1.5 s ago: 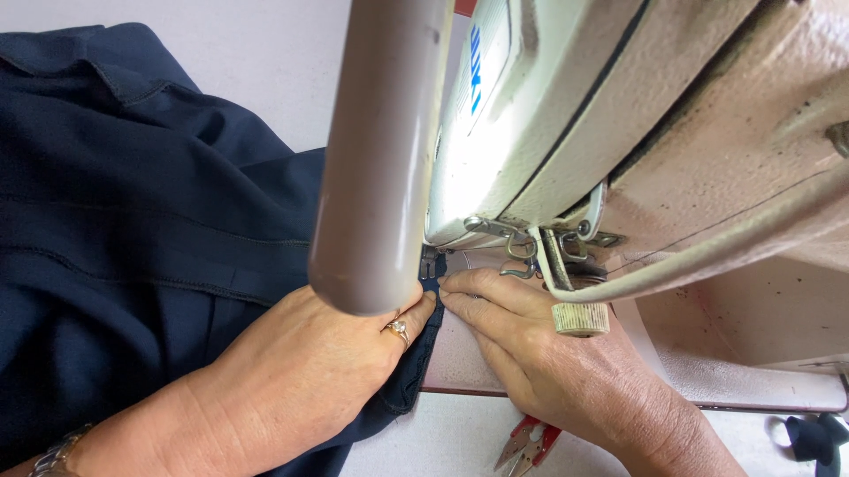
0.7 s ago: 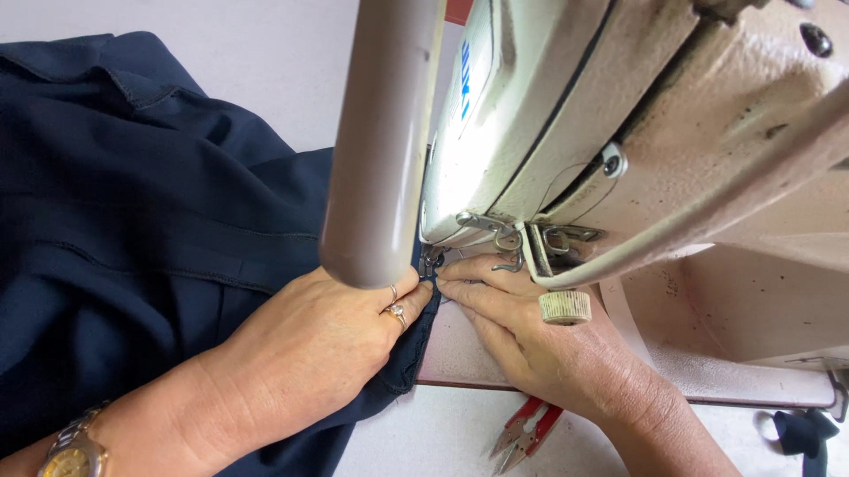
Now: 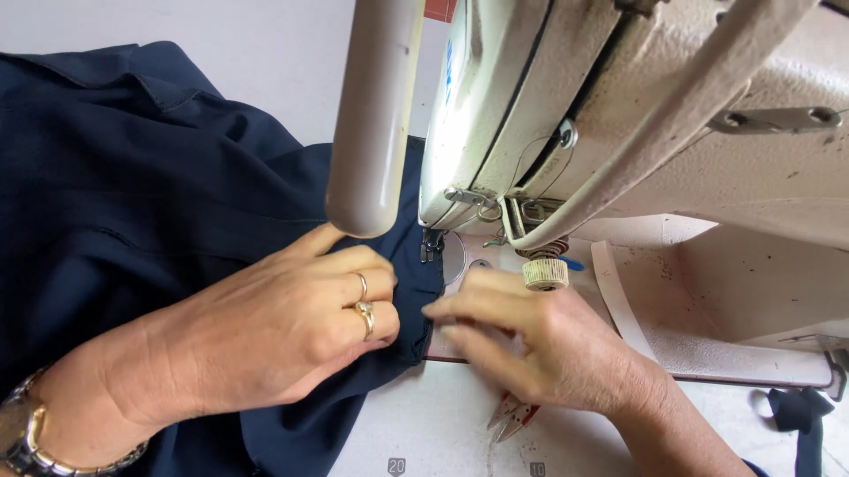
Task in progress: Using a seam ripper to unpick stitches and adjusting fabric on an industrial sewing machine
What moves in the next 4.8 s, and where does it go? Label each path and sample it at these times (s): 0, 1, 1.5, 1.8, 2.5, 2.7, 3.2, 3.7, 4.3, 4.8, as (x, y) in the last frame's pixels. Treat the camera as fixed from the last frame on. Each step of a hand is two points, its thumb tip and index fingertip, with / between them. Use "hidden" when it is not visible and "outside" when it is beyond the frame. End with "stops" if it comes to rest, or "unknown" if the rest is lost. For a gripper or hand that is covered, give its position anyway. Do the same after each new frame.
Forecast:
navy blue garment: (186, 238) (182, 241) (172, 241) (176, 238) (195, 234) (202, 234) (212, 228) stops
left hand: (386, 327)/(361, 343) (358, 340)/(369, 318) (351, 331)/(375, 309) (383, 348)/(378, 343) (382, 378)/(379, 354) (428, 470)/(415, 338) (414, 453)/(424, 316) (415, 445)/(429, 317) stops
right hand: (444, 334)/(427, 320) (423, 367)/(434, 366) (426, 374)/(437, 369) (419, 387)/(414, 349) (427, 413)/(461, 411) (426, 419)/(487, 414) (435, 410)/(489, 406) (461, 306)/(438, 298) (476, 332)/(427, 314) (466, 321)/(428, 299)

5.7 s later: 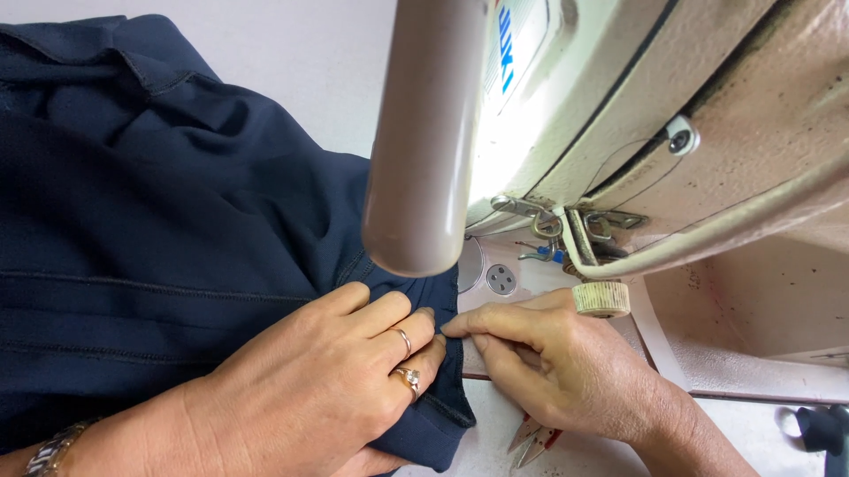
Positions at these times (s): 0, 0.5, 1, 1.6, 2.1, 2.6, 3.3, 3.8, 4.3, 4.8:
navy blue garment: (199, 237) (195, 238) (195, 239) (194, 239) (197, 238) (198, 238) (189, 243) (179, 240) (191, 234) (188, 232)
left hand: (425, 470)/(439, 337) (428, 473)/(437, 338) (429, 471)/(435, 343) (429, 474)/(436, 340) (431, 470)/(436, 335) outside/(439, 337) (410, 407)/(436, 360) (413, 281)/(396, 319) (415, 270)/(386, 316) (404, 274)/(427, 294)
right hand: (480, 336)/(443, 332) (477, 326)/(442, 315) (484, 311)/(448, 295) (479, 329)/(451, 339) (477, 324)/(443, 318) (485, 341)/(446, 346) (465, 378)/(471, 387) (481, 305)/(478, 292) (467, 297)/(466, 298) (575, 288)/(543, 257)

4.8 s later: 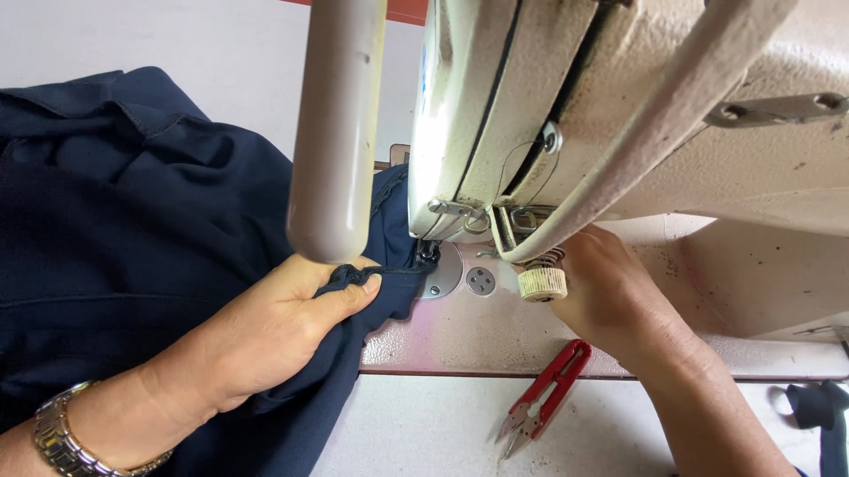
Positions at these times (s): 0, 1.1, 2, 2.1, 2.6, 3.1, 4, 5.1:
blue seam ripper: hidden (450, 329) (449, 340) (449, 340) (447, 340) (450, 324) (438, 345) (427, 330)
left hand: (376, 280)/(400, 297) (375, 279)/(391, 271) (377, 278)/(393, 267) (376, 278)/(392, 265) (376, 277)/(394, 261) (377, 279)/(394, 264) (380, 277)/(392, 273) (381, 279)/(400, 279)
right hand: (543, 283)/(512, 256) (435, 347)/(426, 320) (431, 333)/(414, 353) (429, 333)/(429, 367) (425, 333)/(421, 362) (433, 316)/(426, 340) (413, 338)/(423, 372) (412, 329)/(413, 363)

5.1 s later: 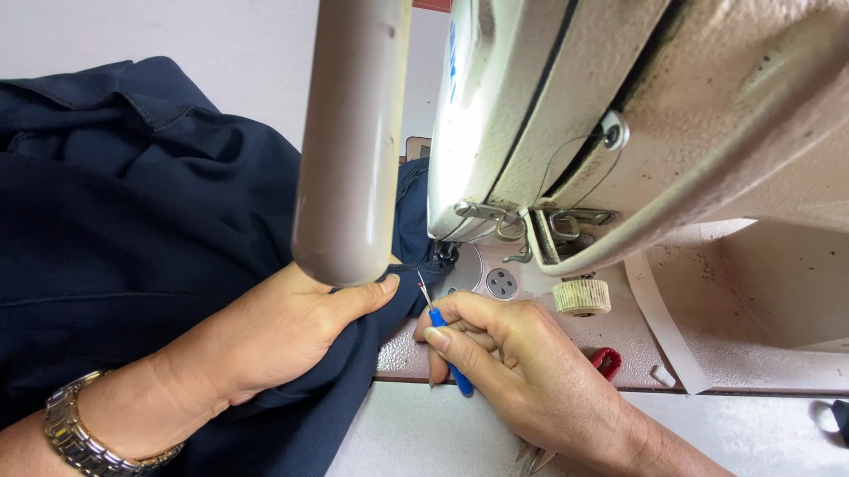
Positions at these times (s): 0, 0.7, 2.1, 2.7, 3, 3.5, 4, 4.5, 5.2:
blue seam ripper: (444, 334) (435, 330) (443, 328) (479, 331) (475, 336) (469, 330) (492, 301) (559, 275) (528, 296)
left hand: (396, 278)/(415, 278) (403, 277)/(412, 300) (405, 283)/(419, 297) (393, 281)/(423, 263) (390, 280)/(421, 265) (394, 283)/(423, 264) (408, 290)/(415, 305) (391, 287)/(407, 287) outside/(453, 367)
right hand: (428, 332)/(428, 368) (425, 328)/(431, 371) (434, 335)/(443, 374) (468, 322)/(459, 350) (459, 326)/(457, 357) (453, 321)/(449, 347) (444, 297)/(452, 302) (520, 291)/(531, 295) (522, 280)/(493, 250)

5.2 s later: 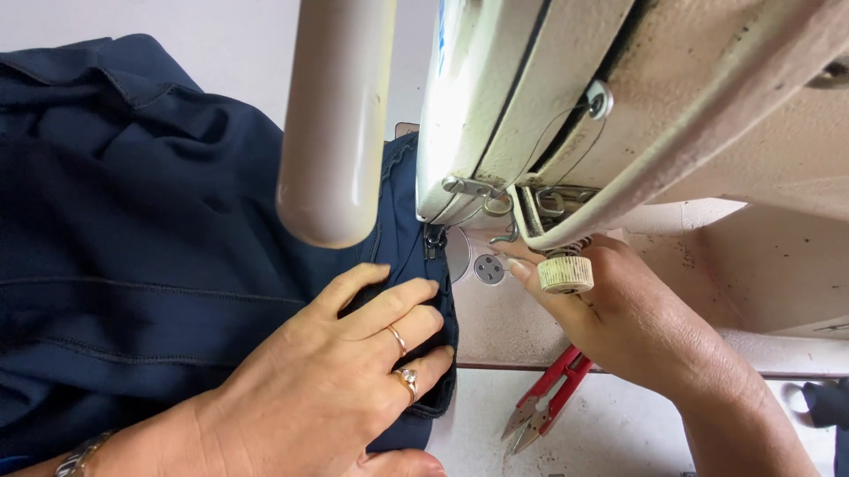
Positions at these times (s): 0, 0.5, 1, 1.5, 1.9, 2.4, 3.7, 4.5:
blue seam ripper: (518, 284) (495, 300) (485, 289) (464, 285) (474, 294) (544, 257) (541, 245) (541, 245)
left hand: outside/(442, 354) (439, 467)/(438, 353) (433, 462)/(437, 353) (432, 469)/(439, 352) (437, 466)/(433, 351) outside/(424, 362) (437, 407)/(413, 345) (437, 424)/(410, 373)
right hand: (512, 268)/(483, 239) (493, 307)/(459, 279) (448, 292)/(451, 299) (433, 298)/(458, 311) (447, 312)/(468, 327) (517, 275)/(528, 282) (460, 391)/(416, 387) (460, 348)/(418, 325)

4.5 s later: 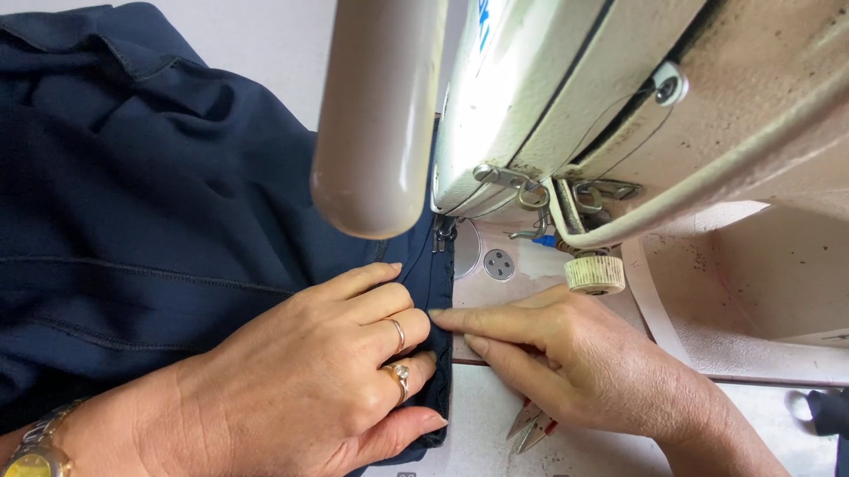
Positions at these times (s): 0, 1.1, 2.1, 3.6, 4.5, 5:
navy blue garment: (186, 228) (188, 225) (186, 232) (186, 268) (211, 264) (207, 261)
left hand: (449, 427)/(421, 372) (446, 432)/(423, 375) (430, 473)/(427, 368) (479, 452)/(437, 429) (432, 302)/(446, 291) (440, 276)/(433, 293)
right hand: (474, 348)/(429, 322) (476, 362)/(421, 344) (487, 337)/(437, 334) (498, 321)/(488, 297) (502, 292)/(487, 307) (498, 289)/(484, 288)

